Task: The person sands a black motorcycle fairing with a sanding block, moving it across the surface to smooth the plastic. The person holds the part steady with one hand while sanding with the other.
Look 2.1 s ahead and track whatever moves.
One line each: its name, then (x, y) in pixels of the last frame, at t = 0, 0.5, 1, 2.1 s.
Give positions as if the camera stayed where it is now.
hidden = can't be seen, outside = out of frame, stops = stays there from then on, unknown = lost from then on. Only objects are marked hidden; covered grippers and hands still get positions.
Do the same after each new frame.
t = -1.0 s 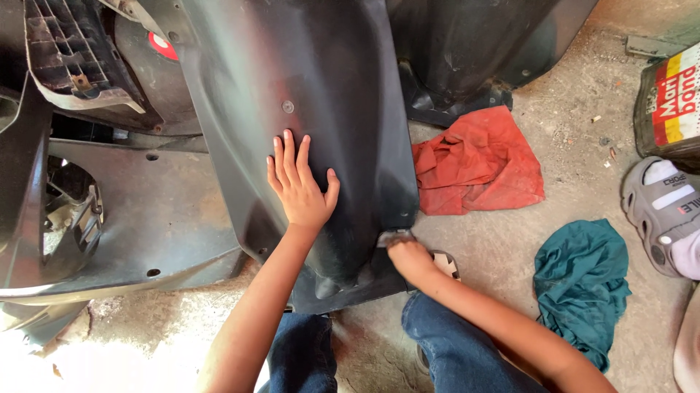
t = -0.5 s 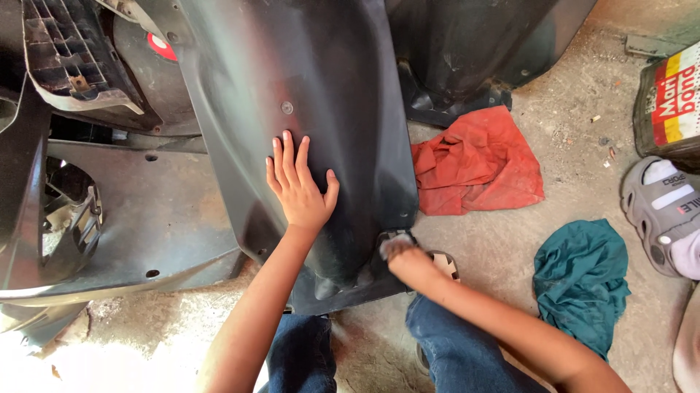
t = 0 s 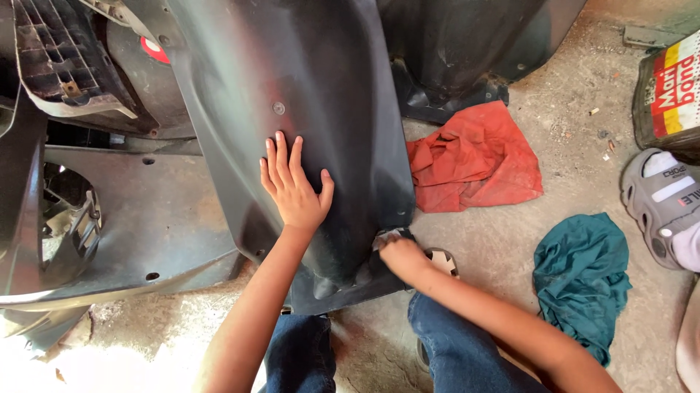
small gray sanding block: (386, 239) (390, 241) (388, 255) (399, 234)

